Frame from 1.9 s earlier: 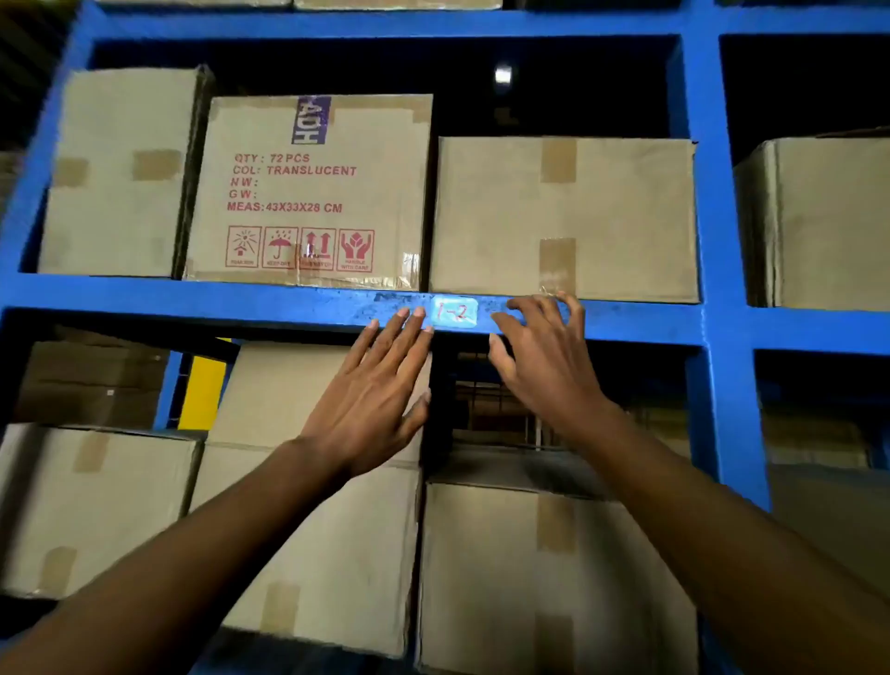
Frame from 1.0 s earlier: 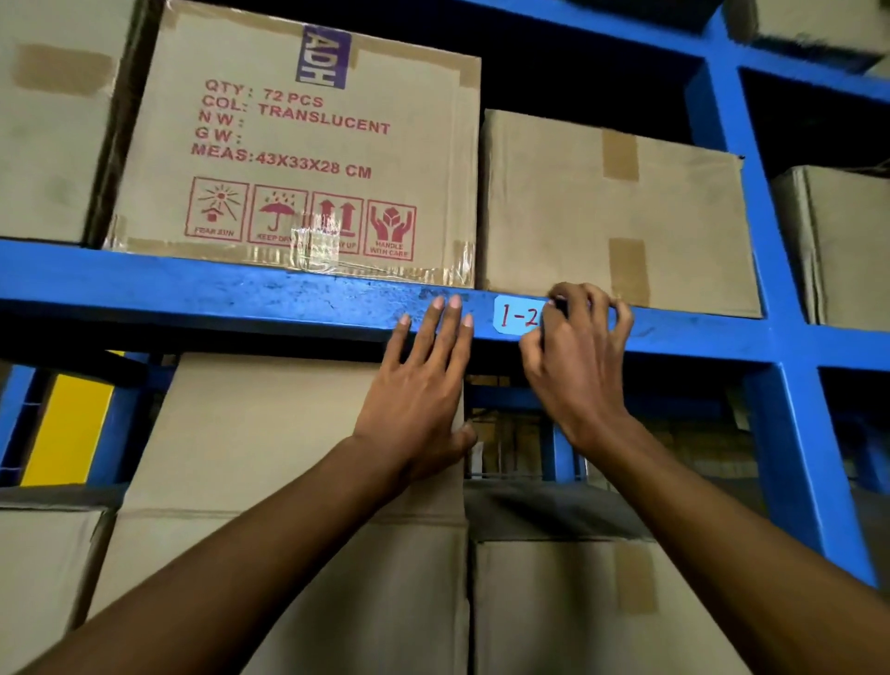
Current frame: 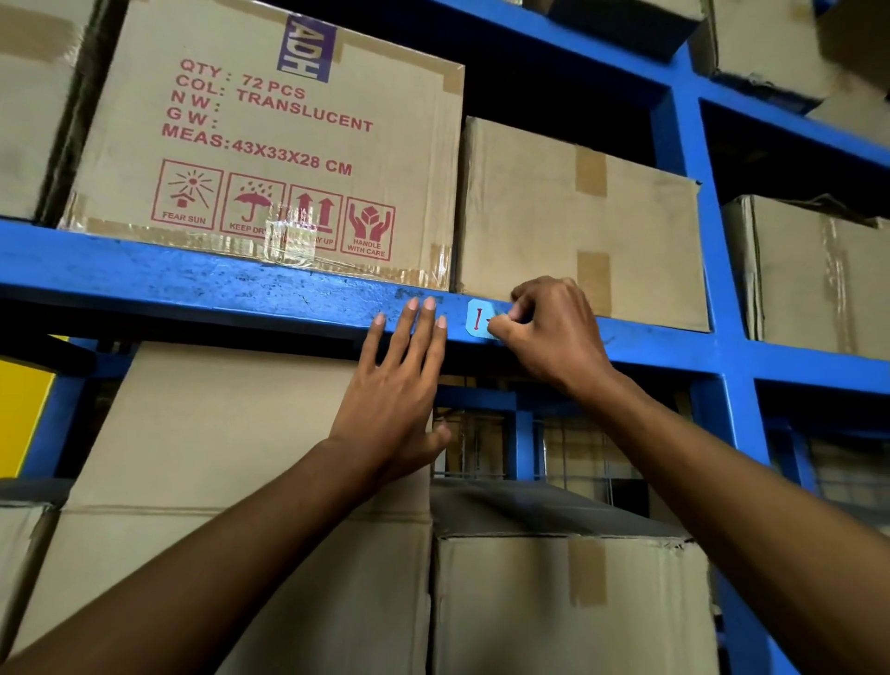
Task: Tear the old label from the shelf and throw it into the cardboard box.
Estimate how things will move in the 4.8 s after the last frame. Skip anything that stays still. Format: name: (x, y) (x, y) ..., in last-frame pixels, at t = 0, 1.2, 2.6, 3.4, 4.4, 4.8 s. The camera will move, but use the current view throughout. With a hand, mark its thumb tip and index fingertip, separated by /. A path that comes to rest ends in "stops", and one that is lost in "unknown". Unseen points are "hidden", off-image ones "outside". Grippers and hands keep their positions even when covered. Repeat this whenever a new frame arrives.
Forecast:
small light blue label marked 1-2: (485, 319) (867, 532) hidden hidden hidden hidden
left hand: (453, 418)/(440, 310) (797, 635)/(787, 565) outside outside outside outside
right hand: (502, 317)/(517, 333) (888, 535)/(885, 542) unknown

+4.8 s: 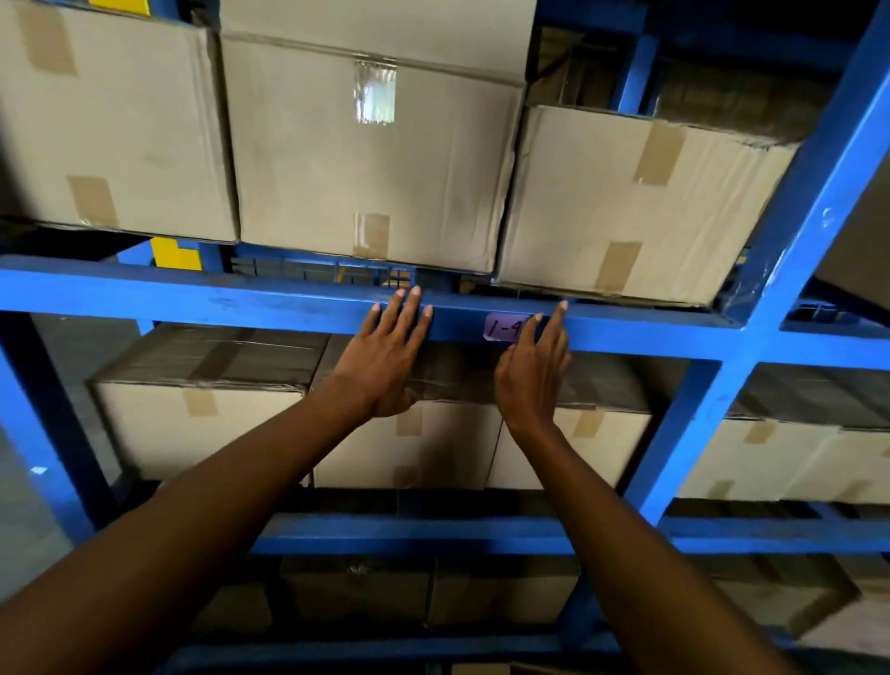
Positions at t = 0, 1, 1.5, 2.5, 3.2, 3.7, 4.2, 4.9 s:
purple label marked 1-4: (506, 327) (512, 349) (678, 439) (655, 674) outside stops
left hand: (422, 385)/(427, 299) (430, 383)/(429, 303) (620, 447)/(645, 387) (646, 517)/(684, 483) (696, 522)/(711, 477) outside outside outside
right hand: (516, 347)/(539, 314) (529, 349)/(533, 352) (698, 458)/(691, 455) outside (733, 568)/(731, 569) outside outside outside

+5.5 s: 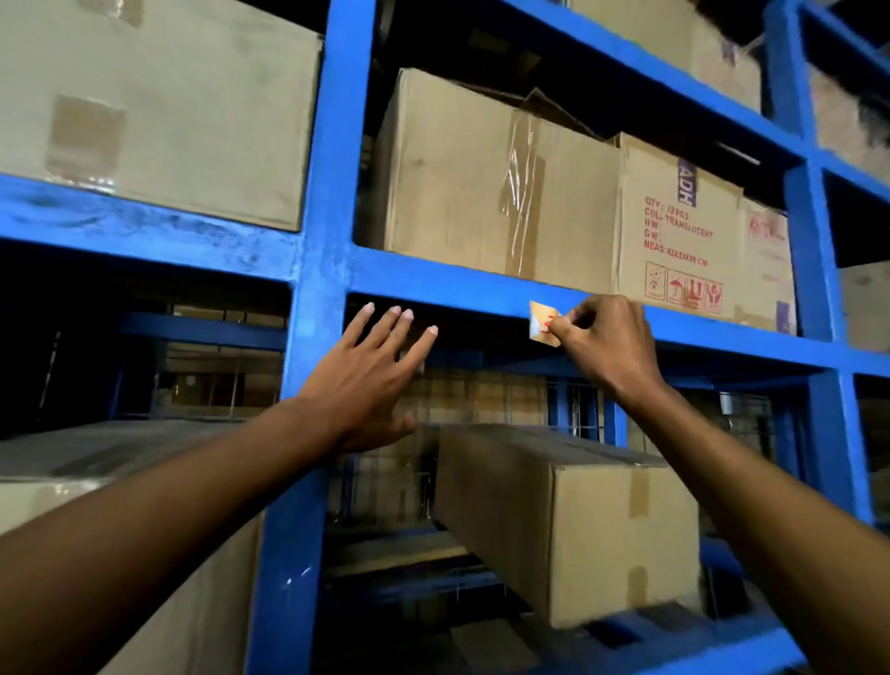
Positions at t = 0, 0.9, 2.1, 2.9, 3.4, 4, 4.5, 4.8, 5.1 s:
orange label marked 1-3: (545, 323) outside hidden hidden hidden hidden hidden hidden hidden
left hand: (422, 413)/(435, 315) outside outside outside outside outside outside outside outside
right hand: (554, 317)/(563, 330) outside unknown

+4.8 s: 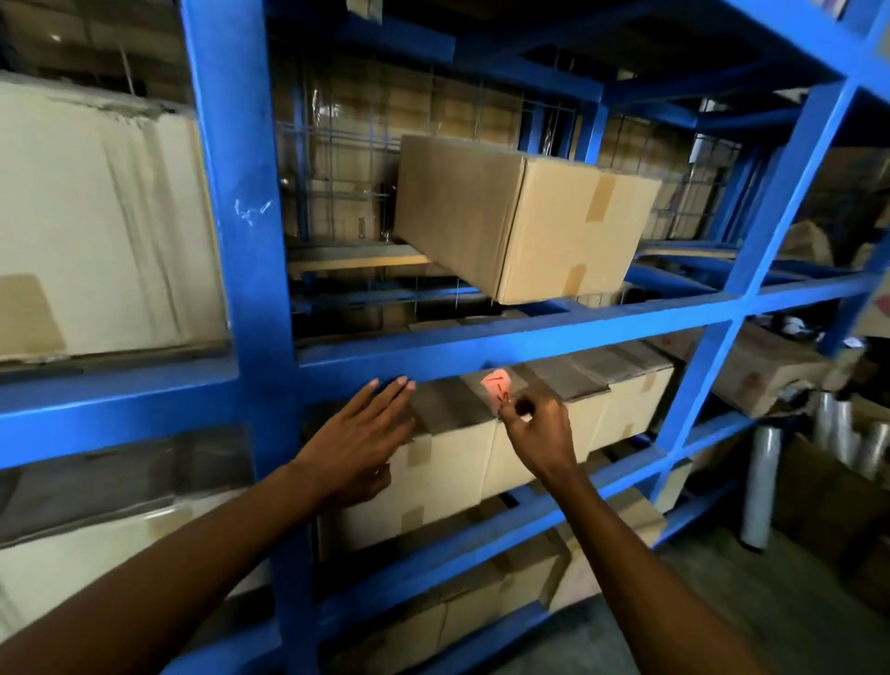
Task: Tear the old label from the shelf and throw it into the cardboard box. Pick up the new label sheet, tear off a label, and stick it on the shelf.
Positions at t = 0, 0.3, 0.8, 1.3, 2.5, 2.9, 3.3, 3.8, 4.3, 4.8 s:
salmon pink label marked 1-5: (496, 385) (405, 534) outside outside hidden hidden hidden hidden hidden hidden
white sheet of numbered labels: hidden hidden hidden hidden hidden hidden hidden (373, 646) (60, 377) (68, 270)
lime green label marked 1-2: hidden hidden hidden hidden hidden hidden outside (341, 453) outside outside
blue label marked 1-4: hidden hidden hidden hidden hidden hidden outside (336, 531) outside outside
left hand: (377, 471)/(404, 420) (295, 563)/(325, 502) (262, 650)/(303, 593) (260, 666)/(307, 598) unknown
right hand: (499, 397)/(508, 413) (426, 552)/(423, 568) outside outside unknown

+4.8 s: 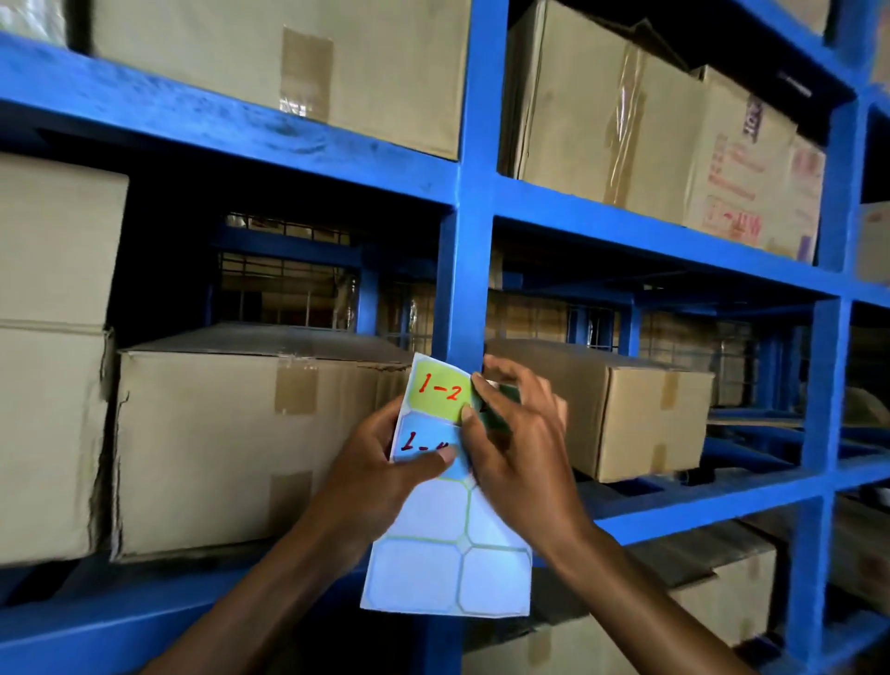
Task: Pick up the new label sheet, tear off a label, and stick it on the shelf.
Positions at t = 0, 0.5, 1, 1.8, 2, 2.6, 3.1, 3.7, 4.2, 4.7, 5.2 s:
white sheet of numbered labels: (456, 490) (480, 482) (477, 475) (301, 411) (197, 377) (76, 251) (78, 275) (67, 282) (66, 283) (70, 258) (48, 273)
lime green label marked 1-2: (439, 390) (460, 386) (463, 382) (258, 320) (191, 280) (159, 93) (146, 98) (155, 102) (159, 105) (171, 107) (162, 105)
blue label marked 1-4: (428, 443) (454, 443) (465, 441) (268, 373) (170, 331) hidden hidden hidden hidden hidden hidden
left hand: (456, 447)/(448, 413) (451, 379)/(463, 379) (457, 379)/(461, 362) (270, 357)/(251, 261) (191, 326)/(167, 211) (126, 189)/(96, 17) (137, 217)/(142, 83) (140, 220)/(135, 90) (144, 219)/(137, 87) (145, 195)/(158, 61) (129, 215)/(145, 81)
right hand: (463, 408)/(468, 369) (477, 397)/(475, 360) (480, 388)/(476, 363) (293, 314)/(290, 311) (245, 260)/(233, 269) (224, 87)/(211, 102) (213, 93)/(202, 105) (216, 105)/(208, 102) (220, 102)/(221, 70) (231, 140)/(201, 80) (244, 164)/(228, 95)

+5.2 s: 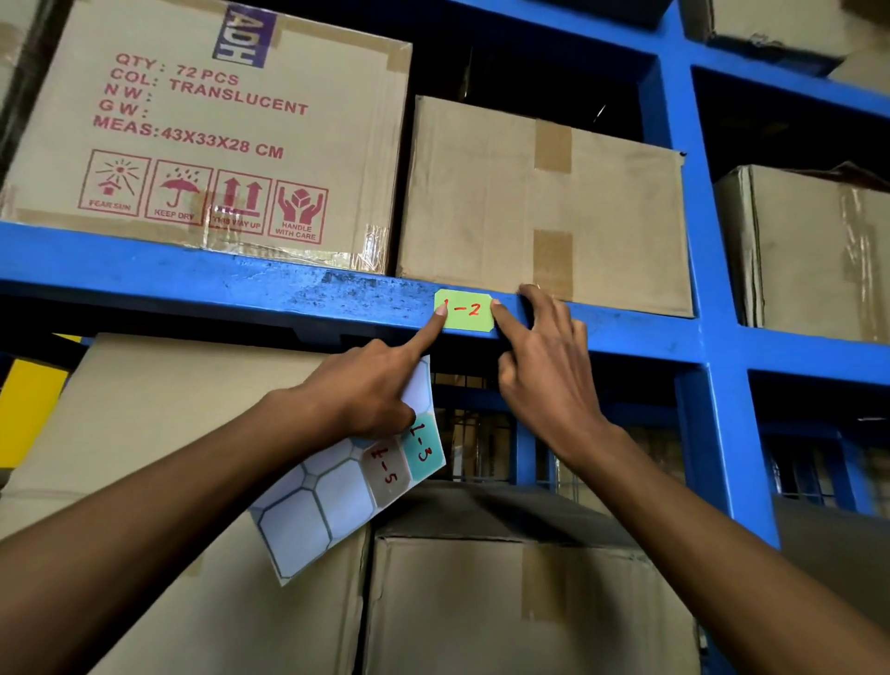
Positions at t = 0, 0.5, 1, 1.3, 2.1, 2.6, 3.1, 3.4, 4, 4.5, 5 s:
white sheet of numbered labels: (350, 466) (387, 489) (503, 526) (515, 598) outside hidden outside outside hidden hidden hidden
blue label marked 1-4: hidden hidden (464, 480) (481, 541) outside outside outside outside outside outside outside
left hand: (409, 403)/(446, 292) (425, 428)/(441, 311) (443, 430)/(470, 406) (459, 473)/(481, 441) outside outside outside outside outside outside outside
right hand: (511, 348)/(499, 292) (533, 392)/(518, 336) (515, 490)/(515, 463) (524, 550)/(523, 519) outside outside outside outside outside outside outside

